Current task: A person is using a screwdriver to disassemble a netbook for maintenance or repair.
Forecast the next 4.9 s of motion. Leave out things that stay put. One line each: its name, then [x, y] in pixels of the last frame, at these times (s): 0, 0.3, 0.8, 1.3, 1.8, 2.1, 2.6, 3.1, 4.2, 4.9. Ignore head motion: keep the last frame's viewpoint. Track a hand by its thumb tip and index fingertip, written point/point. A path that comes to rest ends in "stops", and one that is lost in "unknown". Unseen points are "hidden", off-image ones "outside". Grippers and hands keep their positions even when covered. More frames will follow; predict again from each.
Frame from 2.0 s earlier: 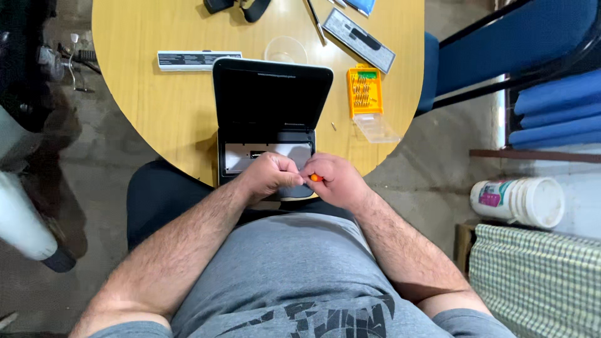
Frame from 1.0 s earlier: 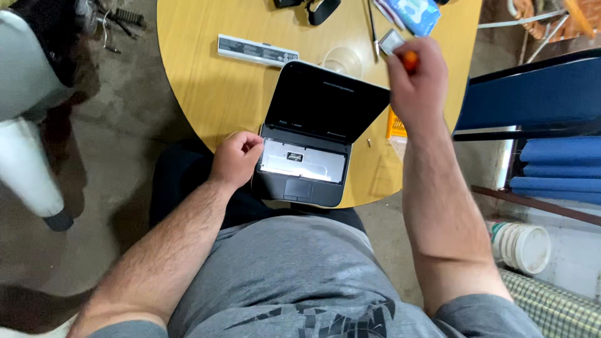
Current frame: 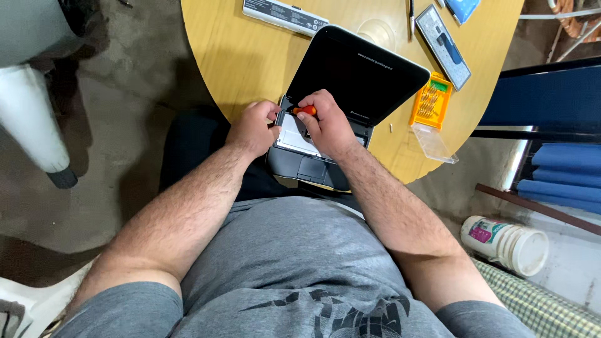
orange-handled screwdriver: [303, 111] [302, 112] [292, 111] [295, 99] [299, 101] [301, 102] hidden hidden [295, 108] hidden
left hand: [278, 130]/[278, 111] [278, 128]/[279, 110] [293, 114]/[293, 112] [295, 107]/[289, 114] [290, 113]/[289, 110] [297, 105]/[284, 113] [282, 107]/[279, 112] [292, 111]/[287, 117] [282, 121]/[284, 103] [283, 121]/[284, 102]
right hand: [298, 114]/[301, 105] [298, 114]/[300, 106] [286, 116]/[282, 105] [290, 107]/[296, 98] [290, 109]/[283, 108] [290, 104]/[299, 99] [288, 109]/[285, 102] [290, 104]/[286, 99] [299, 100]/[293, 98] [296, 109]/[292, 110]

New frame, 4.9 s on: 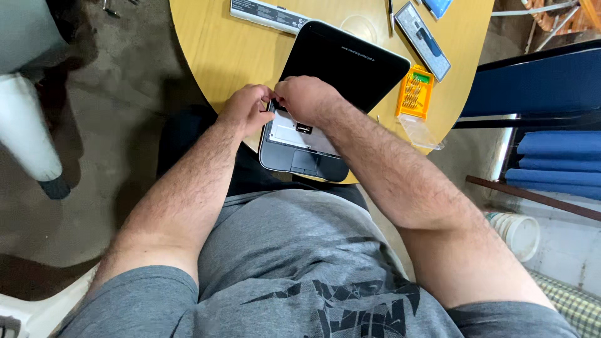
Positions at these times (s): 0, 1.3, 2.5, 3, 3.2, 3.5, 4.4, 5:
left hand: [272, 117]/[272, 98] [279, 104]/[278, 90] [287, 98]/[283, 108] [292, 100]/[286, 99] [293, 102]/[289, 99] [284, 97]/[288, 97] [285, 97]/[287, 92] [287, 95]/[287, 87]
right hand: [284, 102]/[280, 103] [282, 106]/[278, 95] [280, 95]/[281, 98] [277, 101]/[273, 99] [277, 91]/[285, 96] [271, 101]/[276, 99] [278, 99]/[273, 95] [279, 99]/[274, 89]

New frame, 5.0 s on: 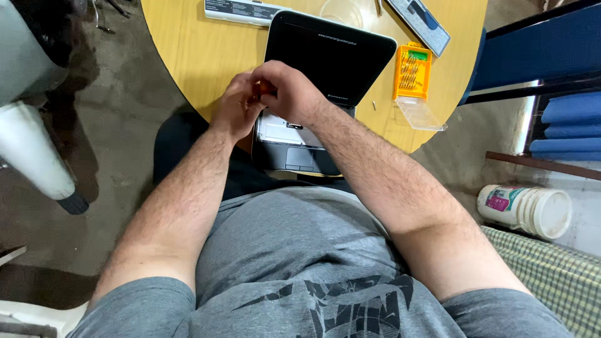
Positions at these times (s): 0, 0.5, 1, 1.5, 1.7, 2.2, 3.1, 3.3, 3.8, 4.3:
orange-handled screwdriver: [263, 89] [271, 92] [278, 95] [298, 96] [333, 114] [364, 80] [427, 10] [388, 115] [352, 162] [348, 162]
left hand: [269, 93]/[269, 85] [262, 116]/[260, 101] [264, 111]/[261, 103] [271, 114]/[269, 113] [290, 131]/[288, 133] [312, 160]/[305, 158] [259, 125]/[248, 114] [259, 107]/[245, 89] [256, 88]/[254, 89] [251, 88]/[256, 85]
right hand: [262, 99]/[254, 89] [260, 92]/[257, 84] [278, 92]/[275, 83] [302, 95]/[297, 86] [320, 116]/[314, 110] [314, 156]/[321, 154] [411, 5]/[407, 12] [376, 110]/[374, 110] [341, 163]/[341, 158] [336, 164]/[334, 157]

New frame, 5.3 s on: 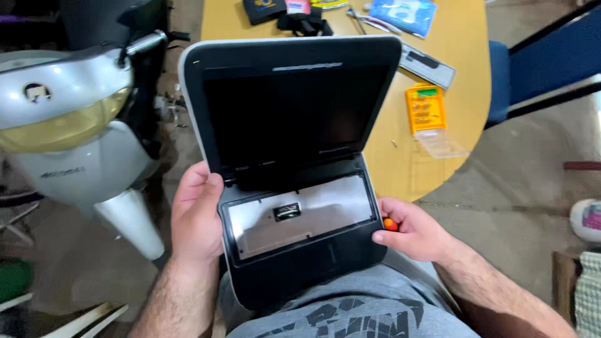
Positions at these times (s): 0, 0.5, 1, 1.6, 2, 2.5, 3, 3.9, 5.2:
orange-handled screwdriver: [390, 224] [404, 249] [418, 264] [415, 248] [416, 245] [419, 247] [421, 225] [423, 219] [368, 205]
black and white netbook: [293, 167] [304, 187] [317, 202] [329, 178] [326, 176] [334, 171] [337, 175] [338, 180] [343, 178]
silver metal cover plate: [300, 214] [314, 244] [332, 259] [336, 232] [327, 231] [334, 226] [340, 226] [347, 231] [343, 215]
left hand: [216, 173]/[222, 162] [215, 205]/[226, 188] [240, 208]/[247, 198] [261, 174]/[260, 165] [228, 181]/[220, 151] [261, 175]/[251, 141] [274, 184]/[267, 155] [294, 213]/[286, 161] [294, 178]/[292, 171]
right hand: [369, 237]/[361, 218] [389, 267]/[384, 253] [410, 289]/[396, 265] [405, 274]/[401, 256] [414, 272]/[404, 250] [417, 277]/[404, 251] [397, 245]/[391, 193] [397, 228]/[401, 199] [369, 211]/[368, 197]

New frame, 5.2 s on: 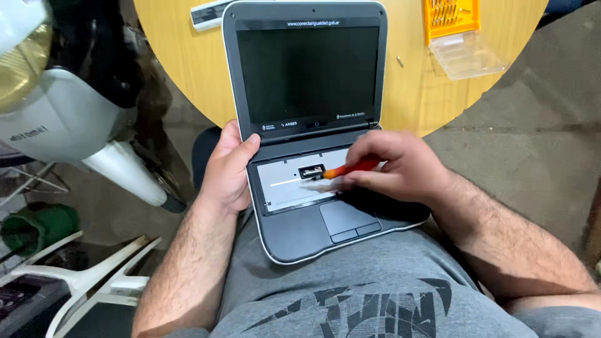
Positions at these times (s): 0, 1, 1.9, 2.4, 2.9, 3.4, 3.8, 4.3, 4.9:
orange-handled screwdriver: [346, 169] [321, 137] [314, 133] [363, 131] [383, 130] [384, 126] [378, 126] [385, 120] [383, 127]
black and white netbook: [316, 131] [310, 103] [314, 103] [313, 97] stops
silver metal cover plate: [319, 178] [311, 142] [311, 139] [317, 131] stops
left hand: [256, 134]/[253, 125] [265, 104]/[261, 99] [265, 102]/[264, 103] [267, 101]/[255, 101] [304, 150]/[299, 121] [304, 150]/[296, 122] [308, 148]/[296, 124] [305, 149]/[296, 122] [313, 152]/[304, 116]
right hand: [346, 177]/[345, 159] [327, 140]/[319, 133] [313, 137]/[317, 129] [358, 138]/[361, 126] [374, 142]/[378, 130] [386, 132]/[388, 124] [383, 128]/[389, 129] [383, 125]/[383, 119] [378, 133]/[376, 127]

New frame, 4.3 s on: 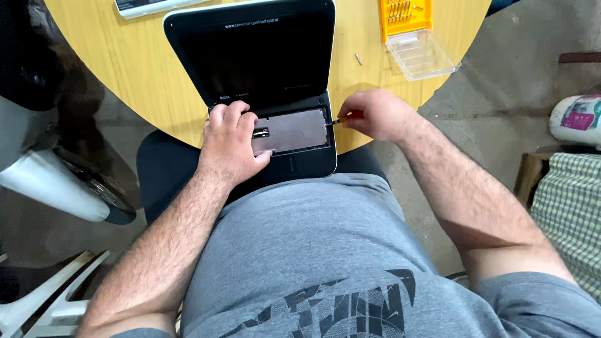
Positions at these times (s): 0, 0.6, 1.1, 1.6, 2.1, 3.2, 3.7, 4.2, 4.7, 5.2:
orange-handled screwdriver: [346, 118] [344, 126] [358, 126] [362, 134] [360, 136] [361, 121] [345, 114] [345, 113] [327, 110] [325, 116]
silver metal cover plate: [276, 132] [276, 132] [271, 120] [149, 78] [164, 89] [174, 74] stops
left hand: [265, 153]/[253, 124] [274, 155]/[261, 117] [269, 155]/[250, 104] [170, 118]/[141, 95] [169, 101]/[166, 92] [168, 94]/[152, 77] [231, 132]/[215, 108] stops
right hand: [344, 124]/[343, 117] [339, 133]/[337, 126] [351, 136]/[352, 124] [359, 139]/[357, 145] [356, 142]/[353, 149] [355, 126]/[357, 116] [340, 117]/[341, 109] [339, 118]/[341, 109] [329, 108]/[334, 106] [331, 122]/[328, 118]

